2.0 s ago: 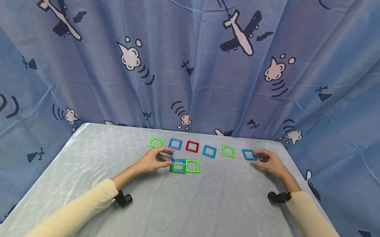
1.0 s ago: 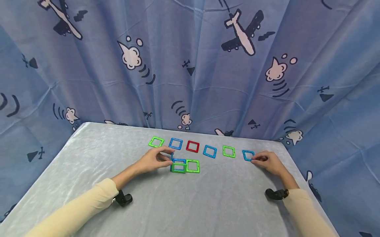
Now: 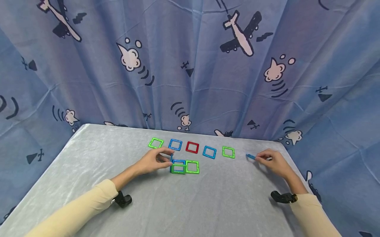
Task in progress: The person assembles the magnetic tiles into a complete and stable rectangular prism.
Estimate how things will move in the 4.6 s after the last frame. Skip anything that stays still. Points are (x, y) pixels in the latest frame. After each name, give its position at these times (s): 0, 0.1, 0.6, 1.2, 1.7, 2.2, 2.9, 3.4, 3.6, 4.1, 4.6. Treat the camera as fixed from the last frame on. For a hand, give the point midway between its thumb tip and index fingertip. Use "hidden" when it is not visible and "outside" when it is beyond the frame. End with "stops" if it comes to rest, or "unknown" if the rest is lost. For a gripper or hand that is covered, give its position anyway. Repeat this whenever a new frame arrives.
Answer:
blue square magnetic tile: (252, 157) (252, 158) (248, 159) (239, 158) (229, 157) (219, 161) (209, 168) (202, 171) (199, 171) (194, 170) (192, 170)
right hand: (262, 158) (262, 157) (259, 156) (250, 156) (240, 155) (230, 158) (220, 165) (212, 167) (209, 167) (204, 166) (202, 166)

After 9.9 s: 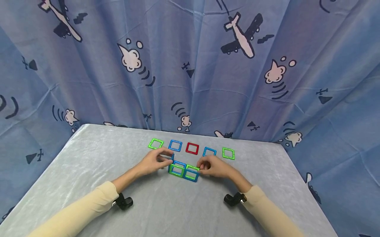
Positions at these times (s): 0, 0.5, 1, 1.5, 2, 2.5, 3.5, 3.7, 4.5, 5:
blue square magnetic tile: (191, 175) (188, 180) (184, 183) (180, 185) (178, 185) (176, 186) (172, 186) stops
blue and green magnetic tile assembly: (182, 169) (181, 172) (182, 174) (181, 174) (180, 175) (179, 176) stops
right hand: (205, 170) (204, 176) (204, 184) (201, 187) (199, 189) (197, 191) (192, 193) (192, 193) (201, 180) (227, 163)

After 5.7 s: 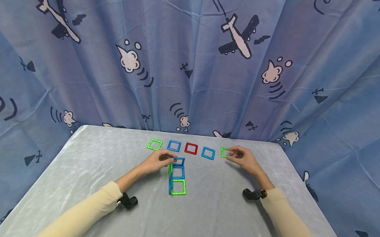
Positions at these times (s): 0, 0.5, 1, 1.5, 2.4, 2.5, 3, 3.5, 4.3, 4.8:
green square magnetic tile: (227, 153) (227, 153) (227, 153) (227, 153) (228, 156) (227, 158) (224, 160) (217, 164) (209, 168) (201, 168)
right hand: (234, 154) (234, 155) (234, 157) (235, 157) (238, 155) (238, 156) (234, 156) (228, 160) (218, 163) (211, 164)

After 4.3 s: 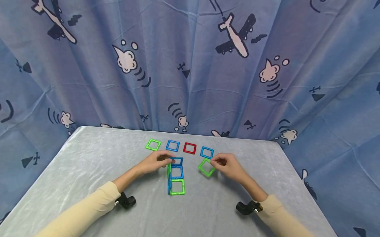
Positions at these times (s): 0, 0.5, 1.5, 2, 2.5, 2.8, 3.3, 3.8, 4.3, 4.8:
green square magnetic tile: (207, 167) (199, 168) (193, 167) (190, 167) (189, 167) (189, 168) (187, 168) (185, 168) stops
right hand: (217, 163) (210, 163) (202, 163) (200, 163) (199, 164) (197, 164) (193, 165) (191, 165) stops

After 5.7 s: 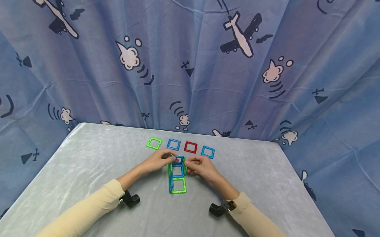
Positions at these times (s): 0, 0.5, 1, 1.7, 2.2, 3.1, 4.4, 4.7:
blue square magnetic tile: (208, 152) (208, 152) (208, 152) (208, 152) (208, 152) (207, 152) (208, 159) (204, 163)
right hand: (191, 162) (196, 162) (213, 160) (222, 158) (219, 155) (213, 158) (217, 158) (214, 161)

